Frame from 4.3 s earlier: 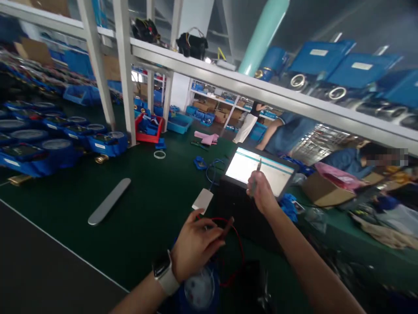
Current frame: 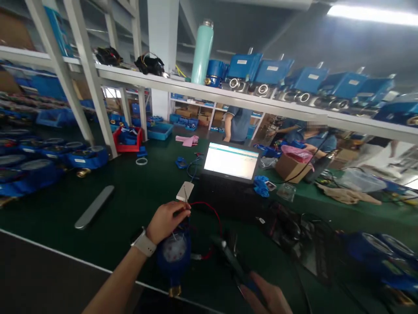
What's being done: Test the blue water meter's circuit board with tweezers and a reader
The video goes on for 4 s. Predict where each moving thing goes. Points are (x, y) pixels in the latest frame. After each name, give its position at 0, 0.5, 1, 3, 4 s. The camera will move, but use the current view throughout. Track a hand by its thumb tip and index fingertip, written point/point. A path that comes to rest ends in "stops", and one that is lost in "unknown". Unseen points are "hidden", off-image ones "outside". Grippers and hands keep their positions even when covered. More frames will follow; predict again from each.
metal tweezers: (187, 202) (186, 200) (188, 204) (201, 201) (202, 202)
black and blue clamp-style reader: (238, 266) hidden hidden (242, 254) (221, 195)
left hand: (189, 210)/(190, 213) (185, 218)/(189, 210) (185, 219)/(191, 213) (199, 212)/(197, 211) (199, 213)/(197, 213)

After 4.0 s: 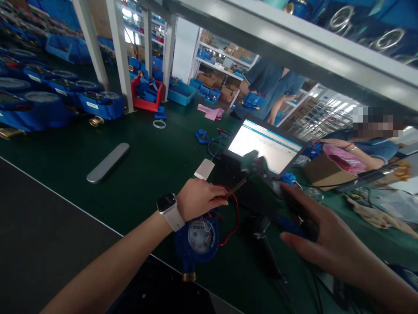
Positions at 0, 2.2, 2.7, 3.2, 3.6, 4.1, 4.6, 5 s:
metal tweezers: (233, 190) (256, 208) (246, 198) (242, 194) (238, 191) (238, 191) (236, 193) (226, 183)
black and blue clamp-style reader: (280, 194) (225, 228) stops
right hand: (282, 228)/(275, 185) (248, 206)/(241, 208) (238, 198)/(232, 202) (234, 193)/(230, 198) (230, 192)/(227, 194) (228, 192)/(225, 193) (224, 196)/(224, 198) (216, 184)/(221, 192)

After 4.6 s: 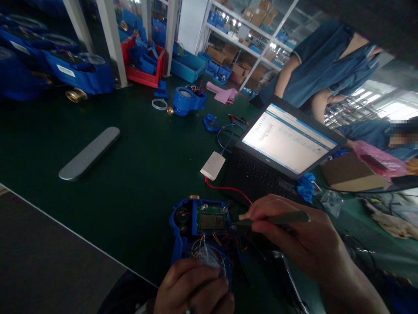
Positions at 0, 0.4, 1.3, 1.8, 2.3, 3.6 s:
metal tweezers: (271, 221) (254, 202) (277, 216) (276, 215) (270, 220) (259, 205)
black and blue clamp-style reader: (240, 253) (240, 253) (240, 253) (240, 253) (240, 253) (310, 226)
right hand: (251, 223)/(249, 225) (239, 202)/(243, 213) (261, 216)/(257, 220) (260, 215)/(255, 218) (254, 226)/(250, 227) (316, 275)/(301, 226)

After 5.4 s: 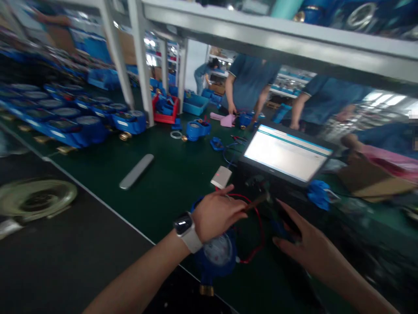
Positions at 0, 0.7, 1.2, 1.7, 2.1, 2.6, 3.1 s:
metal tweezers: (251, 205) (255, 209) (259, 212) (259, 206) (265, 213) (250, 196) (251, 194)
blue water meter with exposed circuit board: (216, 244) (216, 244) (216, 233) (218, 239) stops
black and blue clamp-style reader: (276, 214) (262, 225) (250, 235) stops

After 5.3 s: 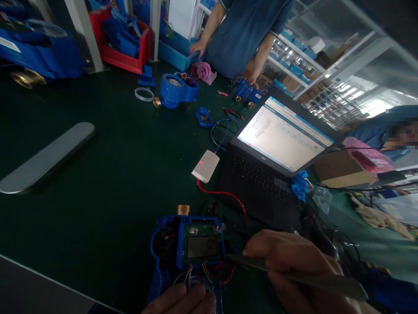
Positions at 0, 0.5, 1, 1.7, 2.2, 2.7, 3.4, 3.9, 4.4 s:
metal tweezers: (294, 274) (291, 265) (284, 264) (243, 228) (242, 227) (237, 225) (237, 227) (239, 256) (273, 255)
blue water meter with exposed circuit board: hidden hidden hidden (184, 291) (184, 291) (184, 291) (184, 291) (184, 291) (185, 265)
black and blue clamp-style reader: hidden hidden hidden (237, 233) (291, 236) hidden (265, 246) (245, 280) (245, 280)
right hand: (275, 272)/(269, 272) (271, 268)/(268, 270) (262, 261)/(261, 270) (233, 263)/(236, 215) (312, 286)/(293, 236) unknown

